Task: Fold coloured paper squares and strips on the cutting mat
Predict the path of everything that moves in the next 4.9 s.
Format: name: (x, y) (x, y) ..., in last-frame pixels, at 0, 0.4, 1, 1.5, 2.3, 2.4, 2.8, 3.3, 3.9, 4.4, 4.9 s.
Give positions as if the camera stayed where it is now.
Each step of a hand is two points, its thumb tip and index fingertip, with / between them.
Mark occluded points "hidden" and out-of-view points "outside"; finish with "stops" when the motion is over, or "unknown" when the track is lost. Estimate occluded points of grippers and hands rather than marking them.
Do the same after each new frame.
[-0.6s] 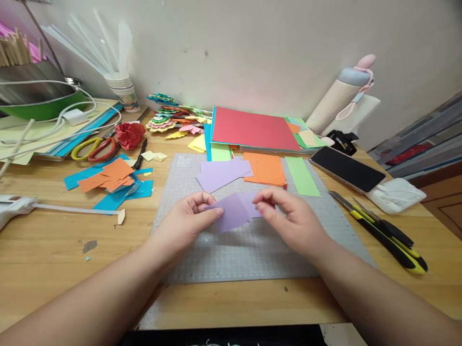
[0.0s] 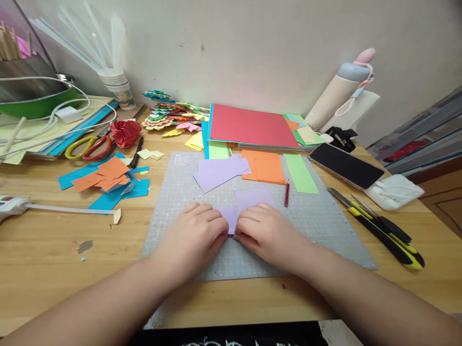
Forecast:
left hand: (225, 231)/(222, 238) (225, 234)/(223, 238) (229, 228)/(224, 233) (232, 229)/(227, 232) (225, 233)/(221, 235) (225, 227)/(221, 232) (226, 227)/(223, 232) (228, 233)/(223, 238) (228, 231)/(223, 237) (227, 231)/(225, 236) (215, 230)/(207, 237)
right hand: (236, 232)/(240, 238) (240, 232)/(239, 236) (248, 216)/(250, 226) (247, 238)/(239, 238) (246, 233)/(232, 233) (246, 233)/(231, 234) (247, 234)/(232, 234) (247, 234)/(234, 237) (246, 234)/(233, 237) (246, 246)/(236, 248) (245, 245)/(233, 248)

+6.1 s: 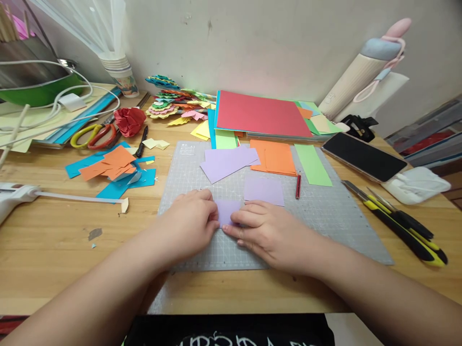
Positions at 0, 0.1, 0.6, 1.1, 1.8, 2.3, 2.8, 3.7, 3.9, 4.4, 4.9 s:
small purple paper square: (227, 213) (226, 214) (225, 214) (227, 214) (246, 229) (245, 220) (249, 218) (249, 223) (249, 224) (249, 223) (251, 216)
left hand: (217, 219)/(213, 227) (213, 215)/(211, 226) (204, 213)/(212, 222) (213, 214)/(215, 217) (238, 210)/(228, 212) (244, 216)/(237, 227) (245, 218)/(250, 224) (244, 220)/(245, 225) (244, 221)/(248, 227) (244, 222)/(248, 226) (242, 217)/(244, 228)
right hand: (238, 242)/(223, 232) (237, 242)/(222, 232) (231, 243)/(217, 231) (249, 209)/(230, 201) (250, 216)/(246, 213) (254, 216)/(251, 209) (258, 219)/(251, 216) (259, 224)/(251, 225) (258, 224)/(252, 227) (261, 229)/(259, 228) (256, 209)/(255, 208)

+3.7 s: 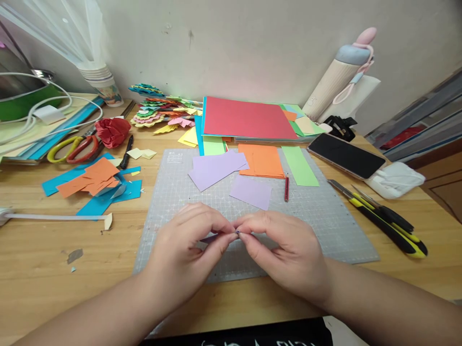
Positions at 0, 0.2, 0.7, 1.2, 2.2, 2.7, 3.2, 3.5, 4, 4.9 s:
small purple paper square: (235, 235) (235, 235) (235, 234) (237, 227) (244, 216) (244, 237) (242, 242) (245, 250) (246, 256) (238, 284)
left hand: (230, 232)/(232, 237) (231, 232)/(234, 239) (230, 233)/(235, 238) (227, 229)/(228, 242) (229, 217)/(225, 229) (232, 224)/(227, 237) (235, 228)/(225, 237) (235, 224)/(224, 245) (236, 228)/(222, 252) (240, 240)/(220, 259)
right hand: (245, 235)/(236, 237) (244, 235)/(237, 239) (247, 240)/(244, 240) (242, 219)/(242, 217) (234, 223)/(230, 227) (232, 234)/(235, 240) (231, 242)/(237, 247) (233, 248)/(237, 251) (233, 250)/(239, 255) (231, 268)/(250, 265)

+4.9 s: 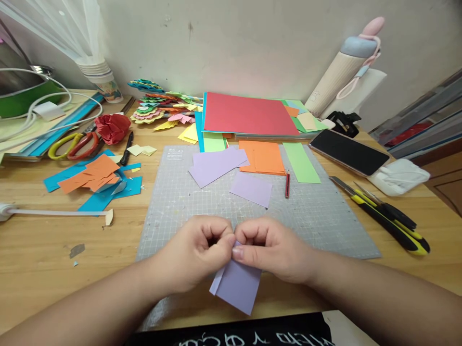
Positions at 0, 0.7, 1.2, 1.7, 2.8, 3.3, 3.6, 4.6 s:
small purple paper square: (238, 279) (241, 259) (239, 249) (242, 234) (238, 244) (234, 239) (228, 229) (250, 244)
left hand: (239, 236)/(219, 254) (238, 227)/(221, 250) (236, 230)/(222, 249) (225, 237)/(235, 240) (233, 236)/(231, 247) (229, 230)/(227, 243) (217, 210)/(214, 222) (217, 230)/(213, 237)
right hand: (230, 263)/(249, 260) (237, 232)/(248, 247) (241, 228)/(249, 245) (254, 240)/(243, 245) (245, 234)/(244, 243) (252, 228)/(253, 235) (257, 210)/(259, 216) (257, 215)/(266, 226)

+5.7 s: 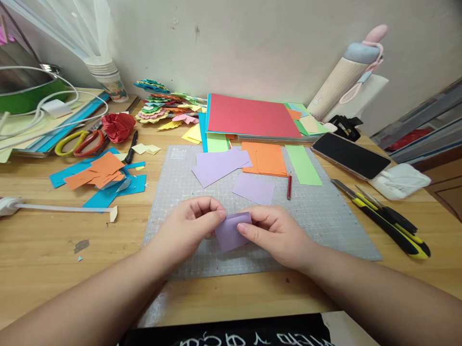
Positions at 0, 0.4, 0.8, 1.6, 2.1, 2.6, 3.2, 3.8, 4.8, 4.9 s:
small purple paper square: (233, 232) (236, 224) (235, 222) (235, 224) (237, 228) (248, 236) (250, 240) (252, 238) (253, 248) (252, 250)
left hand: (230, 212)/(225, 223) (230, 218)/(236, 213) (231, 218)/(234, 215) (230, 220)/(233, 226) (233, 219)/(229, 229) (235, 227)/(226, 240) (236, 221)/(230, 239) (236, 225)/(234, 240) (236, 231)/(231, 249) (237, 235)/(229, 254)
right hand: (238, 227)/(227, 234) (239, 219)/(232, 225) (239, 219)/(244, 223) (242, 224)/(239, 223) (248, 221)/(249, 227) (245, 213)/(249, 219) (241, 225)/(253, 232) (242, 225)/(249, 236) (242, 235)/(249, 245) (241, 239)/(248, 248)

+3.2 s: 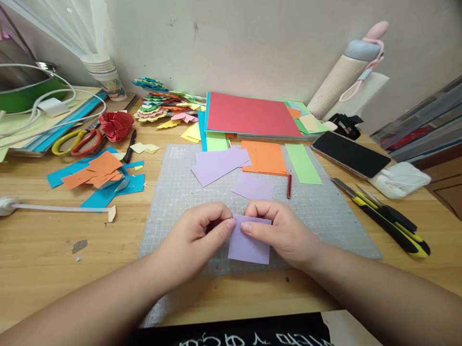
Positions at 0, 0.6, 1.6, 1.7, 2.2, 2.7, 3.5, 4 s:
small purple paper square: (250, 239) (252, 238) (252, 247) (251, 249) (250, 244) (253, 230) (251, 212) (238, 228)
left hand: (236, 220)/(229, 238) (236, 225)/(234, 239) (235, 231)/(230, 249) (236, 235)/(228, 254) (236, 226)/(227, 245) (235, 220)/(227, 241) (231, 212)/(227, 221) (230, 225)/(232, 233)
right hand: (240, 225)/(253, 231) (241, 225)/(249, 235) (241, 234)/(248, 245) (241, 239)/(248, 248) (240, 224)/(254, 235) (241, 225)/(245, 233) (238, 221)/(235, 226) (245, 227)/(243, 234)

